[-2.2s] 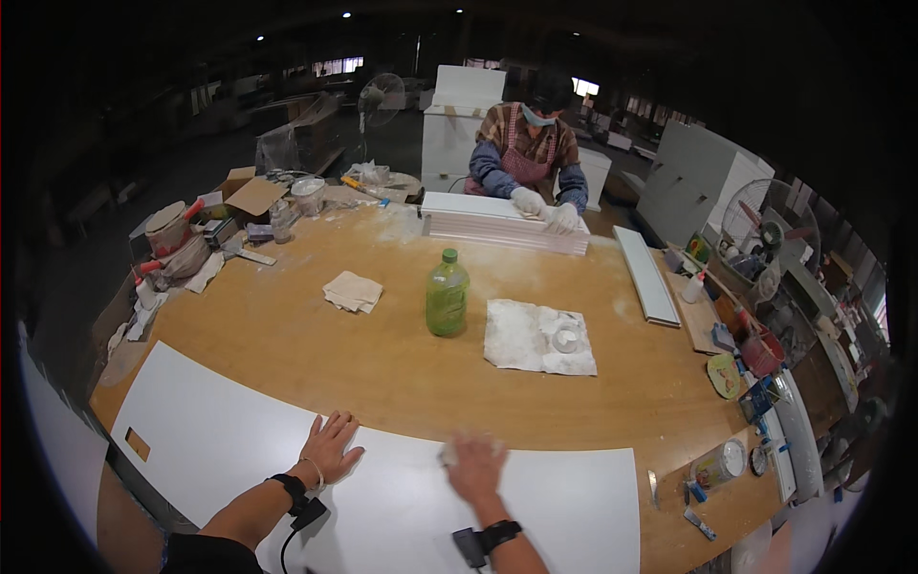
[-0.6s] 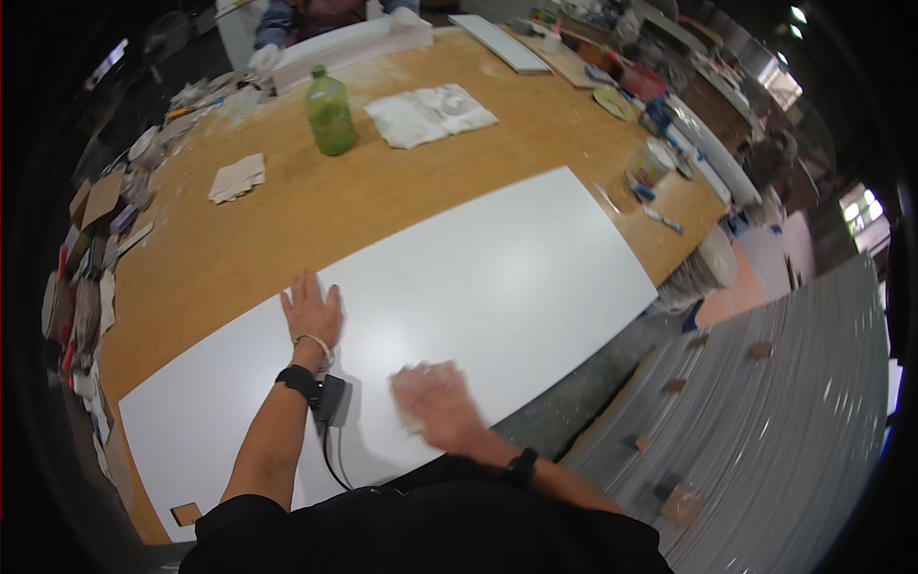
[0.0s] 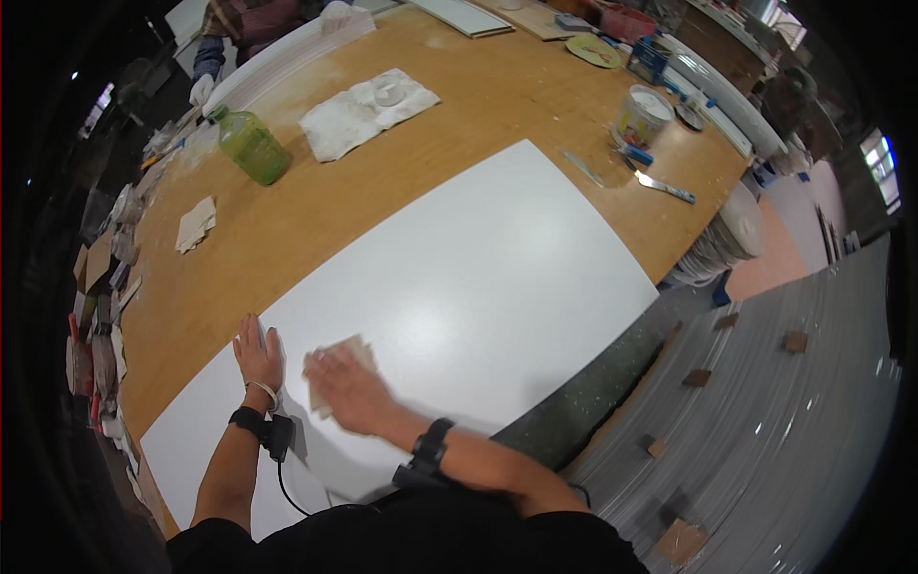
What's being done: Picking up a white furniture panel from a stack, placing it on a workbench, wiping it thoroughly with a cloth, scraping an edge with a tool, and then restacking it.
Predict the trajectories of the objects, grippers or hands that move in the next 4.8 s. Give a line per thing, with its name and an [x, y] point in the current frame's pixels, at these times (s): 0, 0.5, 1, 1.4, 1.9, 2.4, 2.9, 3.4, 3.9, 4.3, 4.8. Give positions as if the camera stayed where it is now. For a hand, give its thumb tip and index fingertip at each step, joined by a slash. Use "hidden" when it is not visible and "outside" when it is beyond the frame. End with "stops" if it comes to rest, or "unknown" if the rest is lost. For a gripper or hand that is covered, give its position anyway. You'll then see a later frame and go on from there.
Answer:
folded beige wiping cloth: [339, 375] [487, 206] [210, 375] [198, 526] [181, 495] [210, 536] [236, 533] [393, 354] [207, 540] [233, 520] [261, 493]
left hand: [271, 332]/[252, 316] [281, 330]/[257, 313] [209, 512]/[195, 505] [221, 539]/[219, 548] [225, 538]/[222, 535] [215, 558]/[211, 553] [194, 514]/[184, 506] [185, 520]/[177, 513] [175, 529]/[174, 513] [189, 514]/[181, 506] [197, 496]/[192, 481]
right hand: [342, 385]/[325, 362] [461, 214]/[471, 180] [204, 386]/[195, 359] [206, 529]/[185, 525] [189, 503]/[173, 495] [226, 546]/[205, 545] [255, 542]/[223, 532] [367, 354]/[384, 329] [211, 545]/[198, 533] [242, 530]/[219, 510] [272, 502]/[250, 482]

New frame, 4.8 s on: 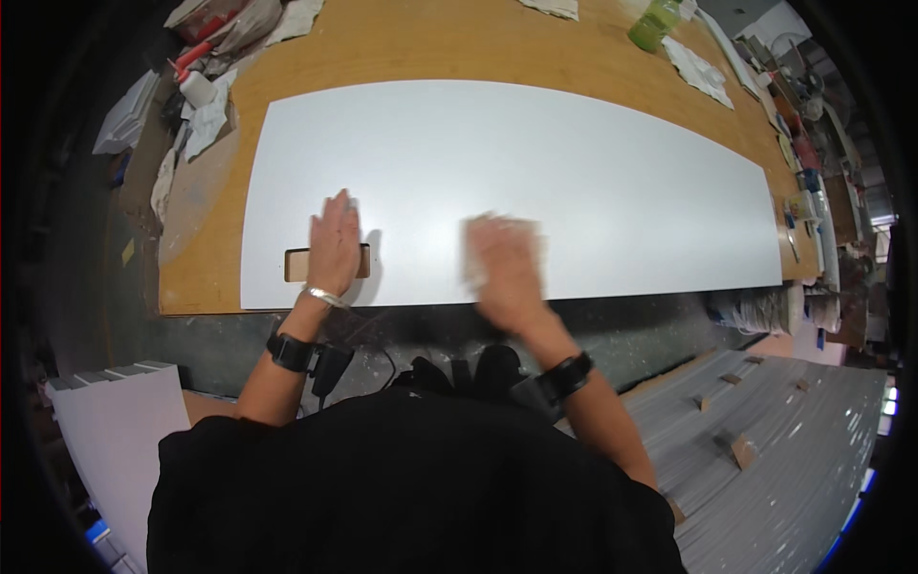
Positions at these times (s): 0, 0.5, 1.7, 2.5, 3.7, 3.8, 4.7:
folded beige wiping cloth: [501, 251] [540, 166] [652, 235] [686, 213] [698, 203] [701, 201] [708, 225]
left hand: [353, 212]/[341, 193] [263, 255]/[261, 245] [658, 218]/[643, 205] [687, 191]/[668, 197] [696, 188]/[688, 182] [699, 184]/[691, 176] [704, 195]/[697, 194]
right hand: [501, 269]/[500, 231] [524, 189]/[521, 154] [672, 225]/[674, 204] [694, 188]/[686, 180] [698, 190]/[693, 183] [700, 186]/[694, 180] [716, 211]/[694, 194]

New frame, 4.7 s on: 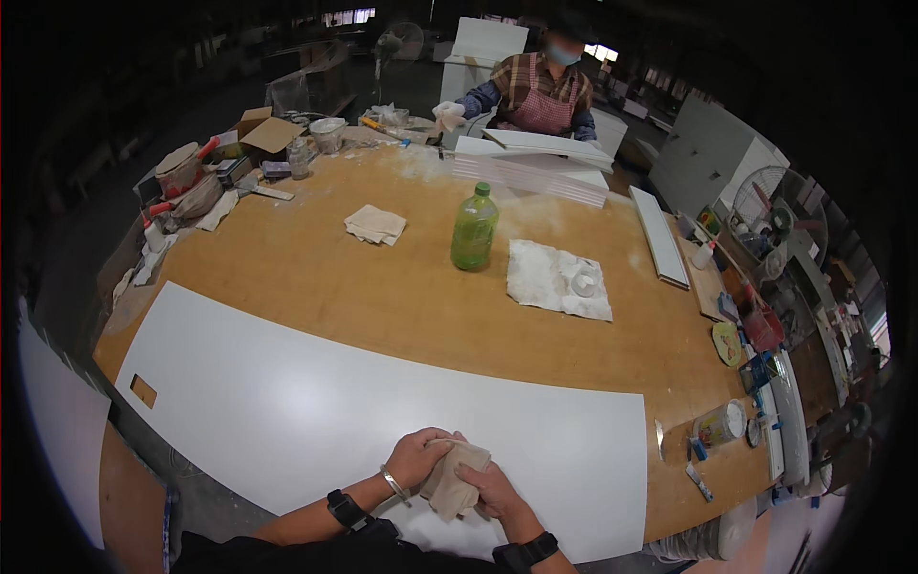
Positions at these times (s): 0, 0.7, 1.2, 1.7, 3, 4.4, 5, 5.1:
folded beige wiping cloth: [453, 479] [516, 452] [534, 401] [416, 406] hidden [613, 392] stops
left hand: [449, 444]/[451, 441] [495, 413]/[490, 401] [418, 388]/[420, 372] [423, 367]/[425, 365] [408, 370]/[409, 356] [386, 359]/[384, 338] stops
right hand: [458, 465]/[456, 440] [529, 439]/[511, 436] [526, 419]/[530, 384] [406, 421]/[415, 384] unknown

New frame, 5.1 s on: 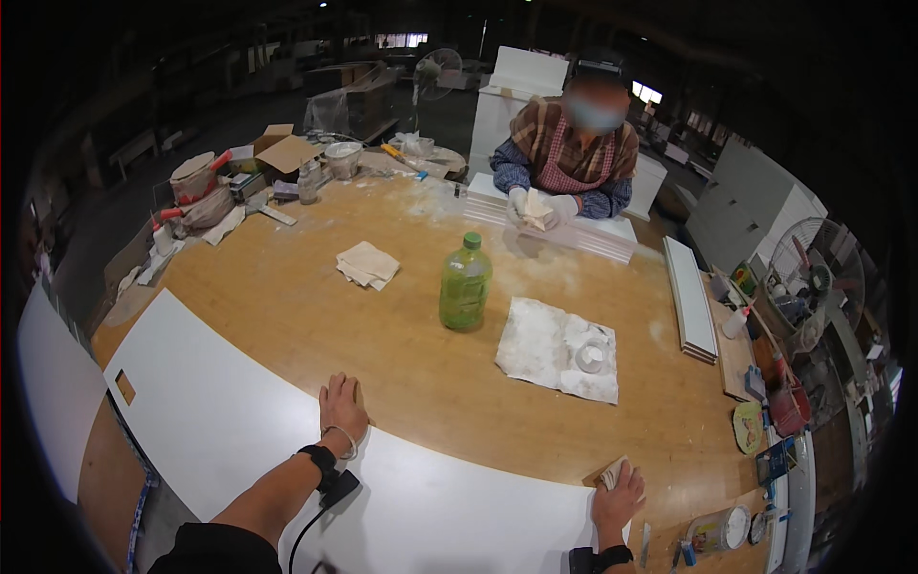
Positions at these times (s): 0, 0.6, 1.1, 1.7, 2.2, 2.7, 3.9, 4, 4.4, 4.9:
left hand: [357, 406]/[354, 382] [370, 409]/[364, 383] [356, 405]/[352, 383] [354, 396]/[351, 383] [374, 408]/[384, 395] unknown

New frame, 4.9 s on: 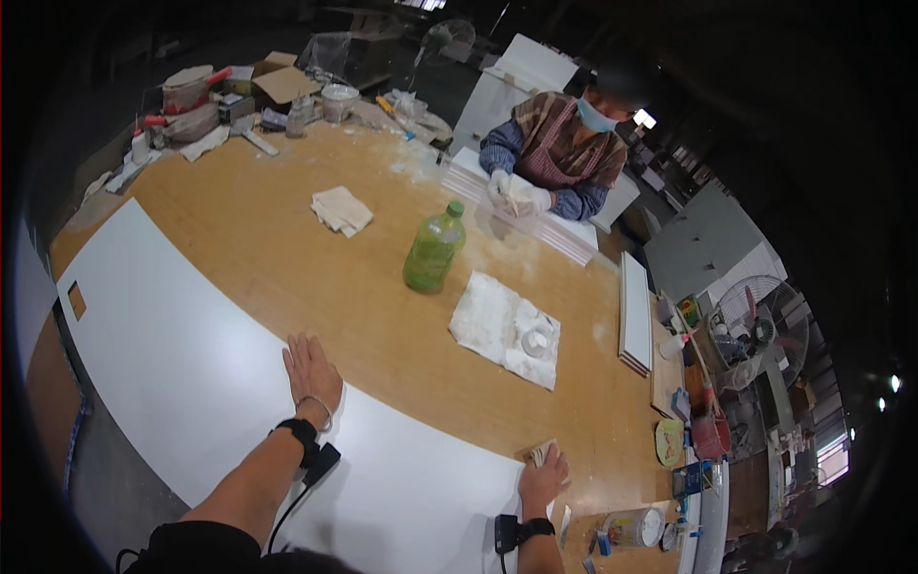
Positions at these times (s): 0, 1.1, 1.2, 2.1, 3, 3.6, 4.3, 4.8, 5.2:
folded beige wiping cloth: [542, 456] [539, 457] [537, 455] [495, 499] outside [379, 460] [544, 498] [392, 559] [350, 535]
left hand: [322, 364]/[310, 338] [312, 357]/[303, 336] [312, 358]/[303, 338] [325, 356]/[320, 338] [333, 373]/[333, 361] [270, 516]/[268, 485] unknown
right hand: [527, 461]/[554, 445] [529, 471]/[559, 446] [527, 469]/[558, 446] [468, 500]/[500, 482] outside [369, 471]/[374, 442] [570, 496]/[555, 480] [417, 547]/[399, 526] [402, 545]/[420, 509]

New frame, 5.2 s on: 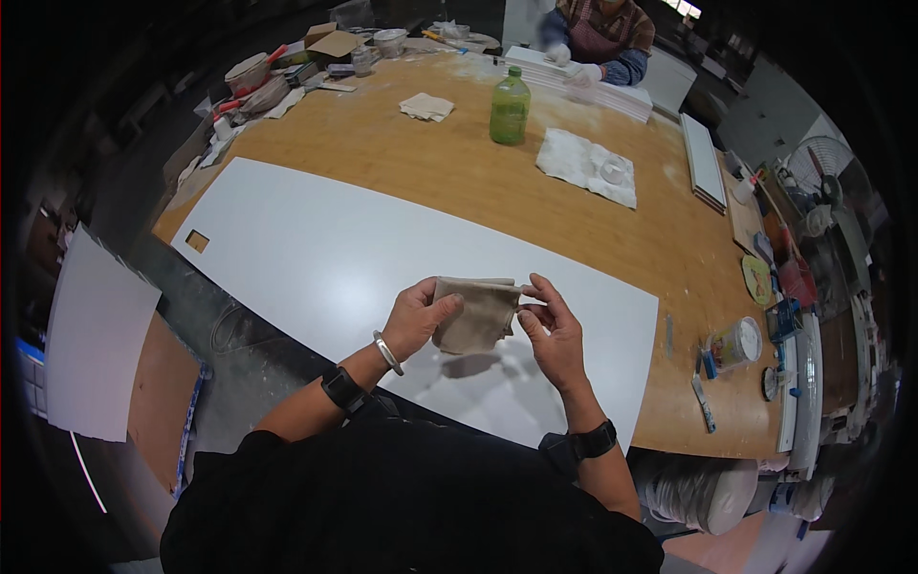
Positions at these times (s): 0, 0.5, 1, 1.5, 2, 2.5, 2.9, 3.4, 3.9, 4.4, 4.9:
folded beige wiping cloth: [473, 314] [477, 346] [492, 353] [479, 328] [467, 323] [473, 333] [474, 330] [472, 357] [492, 383] [394, 223] [344, 359]
left hand: [460, 297]/[461, 292] [462, 326]/[460, 297] [471, 347]/[465, 346] [462, 322]/[457, 324] [450, 311]/[449, 280] [455, 324]/[457, 309] [461, 336]/[462, 320] [458, 356]/[460, 334] [325, 353]/[324, 330] [256, 368]/[244, 346] [268, 346]/[263, 317]
right hand: [520, 314]/[533, 275] [506, 328]/[506, 312] [503, 331]/[498, 326] [491, 304]/[490, 303] [485, 293]/[489, 284] [490, 297]/[488, 299] [496, 292]/[490, 295] [483, 347]/[468, 343] [502, 400]/[481, 369] [381, 239]/[380, 207] [355, 377]/[322, 356]

